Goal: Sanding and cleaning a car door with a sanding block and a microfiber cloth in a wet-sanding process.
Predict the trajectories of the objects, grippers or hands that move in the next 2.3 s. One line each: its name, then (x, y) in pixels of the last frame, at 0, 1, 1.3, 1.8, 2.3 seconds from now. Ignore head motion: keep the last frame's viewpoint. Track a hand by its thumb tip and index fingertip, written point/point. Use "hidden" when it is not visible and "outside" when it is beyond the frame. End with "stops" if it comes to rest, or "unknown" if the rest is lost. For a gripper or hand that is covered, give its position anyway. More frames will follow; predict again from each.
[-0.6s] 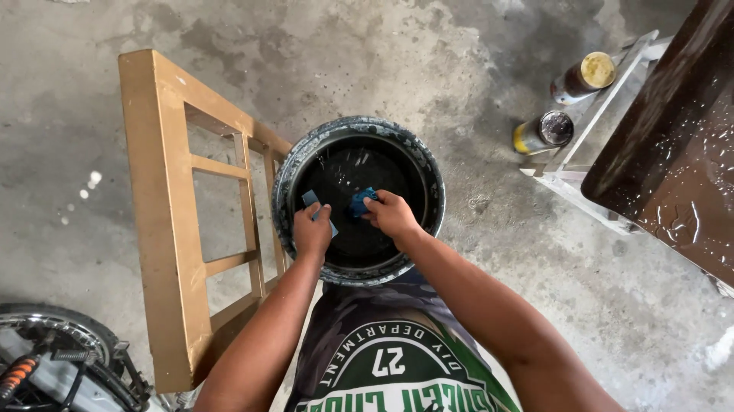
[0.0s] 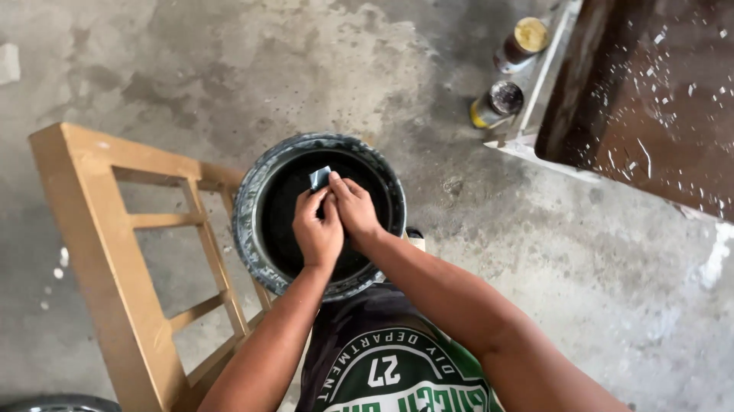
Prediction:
gray-blue sanding block: (321, 180) (614, 191) (705, 214) outside outside
blue microfiber cloth: hidden (598, 222) outside outside outside
left hand: (334, 195)/(333, 187) (620, 205)/(614, 191) (712, 222)/(709, 208) outside outside
right hand: (336, 176)/(328, 187) (623, 212)/(621, 205) outside outside outside

